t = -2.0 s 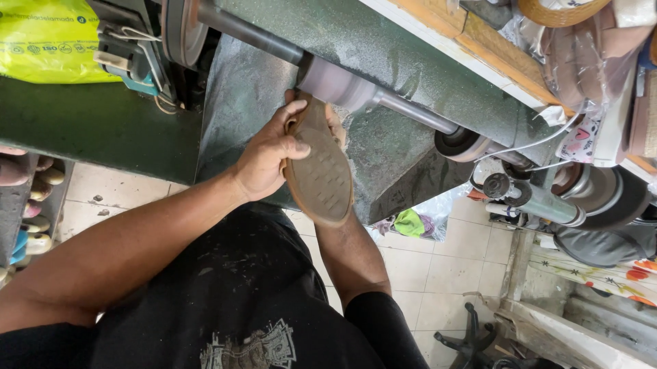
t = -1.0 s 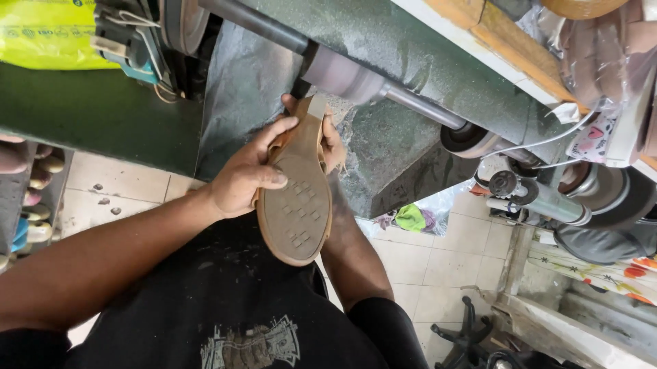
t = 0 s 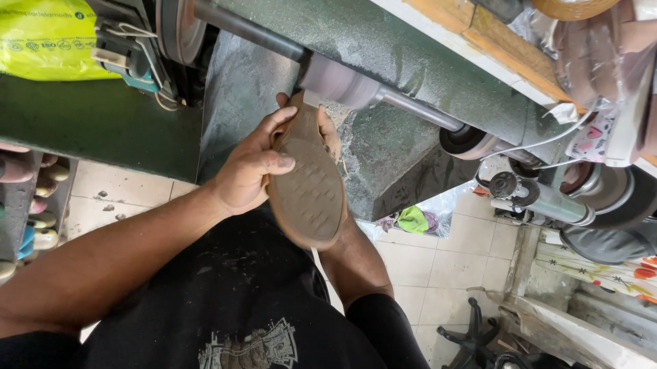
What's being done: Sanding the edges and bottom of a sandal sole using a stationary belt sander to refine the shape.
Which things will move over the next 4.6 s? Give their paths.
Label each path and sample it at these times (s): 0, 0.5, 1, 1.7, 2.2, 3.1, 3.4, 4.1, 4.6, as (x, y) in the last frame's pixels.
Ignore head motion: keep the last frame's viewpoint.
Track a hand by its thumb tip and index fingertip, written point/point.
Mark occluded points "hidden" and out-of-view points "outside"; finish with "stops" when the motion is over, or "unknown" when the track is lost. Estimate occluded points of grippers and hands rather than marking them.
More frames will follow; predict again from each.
tan wedge sandal: (306, 171) (277, 160) (263, 183) (244, 166) (286, 163) (305, 164) (305, 170) (310, 153) (310, 158)
left hand: (290, 165)/(293, 109) (239, 175)/(250, 152) (243, 154)/(256, 146) (217, 155)/(252, 126) (267, 159)/(286, 112) (293, 164)/(291, 111) (297, 177)/(296, 118) (300, 145)/(297, 99) (297, 156)/(295, 105)
right hand: (317, 126)/(312, 93) (303, 176)/(323, 131) (270, 218)/(264, 196) (309, 129)/(306, 113) (313, 113)/(301, 98) (302, 108)/(291, 96) (296, 112)/(284, 99) (299, 115)/(288, 104) (294, 110)/(282, 100)

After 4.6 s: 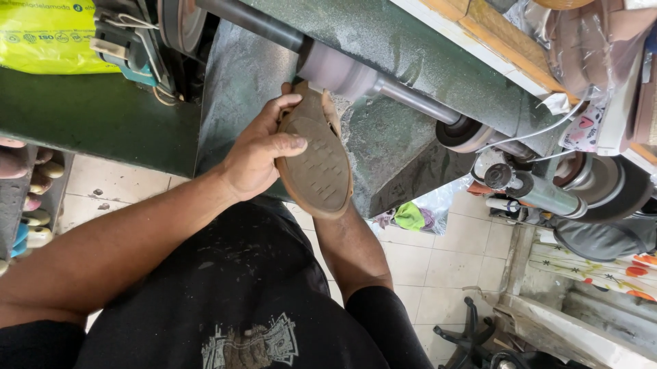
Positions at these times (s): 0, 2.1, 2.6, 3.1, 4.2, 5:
tan wedge sandal: (314, 150) hidden hidden (161, 127) (304, 154) (314, 133)
left hand: (304, 145)/(301, 96) (234, 143)/(257, 138) (119, 92)/(160, 74) (36, 158)/(95, 107) (292, 153)/(299, 99) (301, 122)/(300, 84)

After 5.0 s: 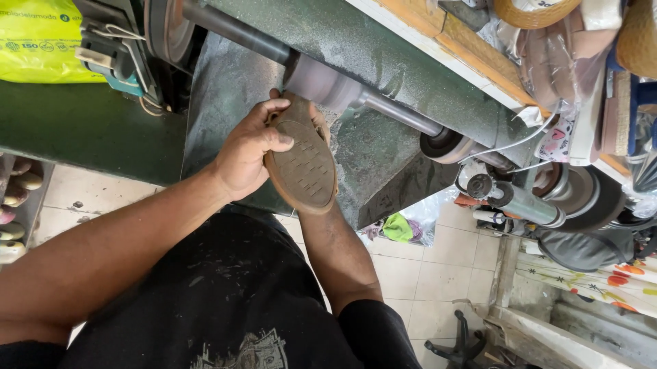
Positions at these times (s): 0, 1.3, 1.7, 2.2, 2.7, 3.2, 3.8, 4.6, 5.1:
tan wedge sandal: (302, 152) (309, 153) (309, 154) (307, 150) (310, 152) (267, 204) (294, 176) (273, 187) (303, 172)
left hand: (289, 141)/(289, 103) (296, 142)/(293, 103) (296, 142)/(294, 103) (294, 143)/(292, 100) (297, 146)/(295, 103) (248, 198)/(273, 145) (271, 171)/(297, 152) (229, 190)/(265, 141) (279, 169)/(288, 123)
right hand: (318, 129)/(316, 105) (324, 133)/(316, 105) (326, 137)/(316, 108) (326, 132)/(315, 102) (327, 132)/(314, 100) (312, 148)/(307, 120) (275, 189)/(310, 177) (303, 132)/(304, 119) (309, 119)/(300, 105)

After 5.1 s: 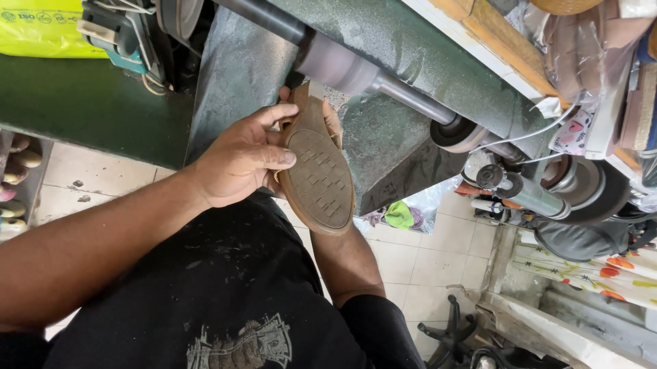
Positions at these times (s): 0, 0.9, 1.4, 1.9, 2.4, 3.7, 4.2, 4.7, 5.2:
tan wedge sandal: (314, 159) (309, 154) (311, 146) (311, 148) (308, 155) (288, 164) (275, 240) (301, 331) (286, 333)
left hand: (292, 156)/(302, 108) (282, 142)/(294, 105) (285, 133)/(296, 95) (284, 136)/(294, 99) (279, 146)/(290, 109) (260, 194)/(266, 154) (259, 201)/(275, 197) (281, 273)/(297, 281) (261, 342)/(267, 304)
right hand: (321, 105)/(311, 90) (326, 130)/(314, 113) (327, 116)/(313, 100) (326, 120)/(311, 102) (329, 137)/(311, 118) (327, 159)/(339, 119) (284, 287)/(283, 274) outside (320, 336)/(331, 308)

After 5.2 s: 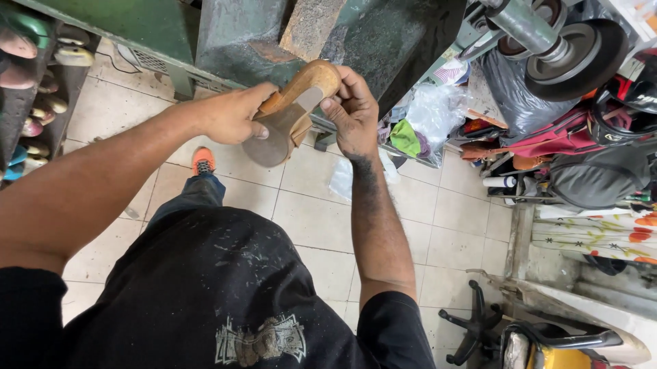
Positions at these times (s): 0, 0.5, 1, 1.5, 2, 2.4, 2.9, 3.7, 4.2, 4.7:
tan wedge sandal: (291, 115) (270, 67) outside outside outside outside outside outside stops
left hand: (266, 132)/(271, 100) (262, 35)/(278, 9) outside outside outside outside outside outside outside outside
right hand: (323, 101)/(332, 68) (306, 22)/(303, 3) outside outside outside outside outside outside outside outside

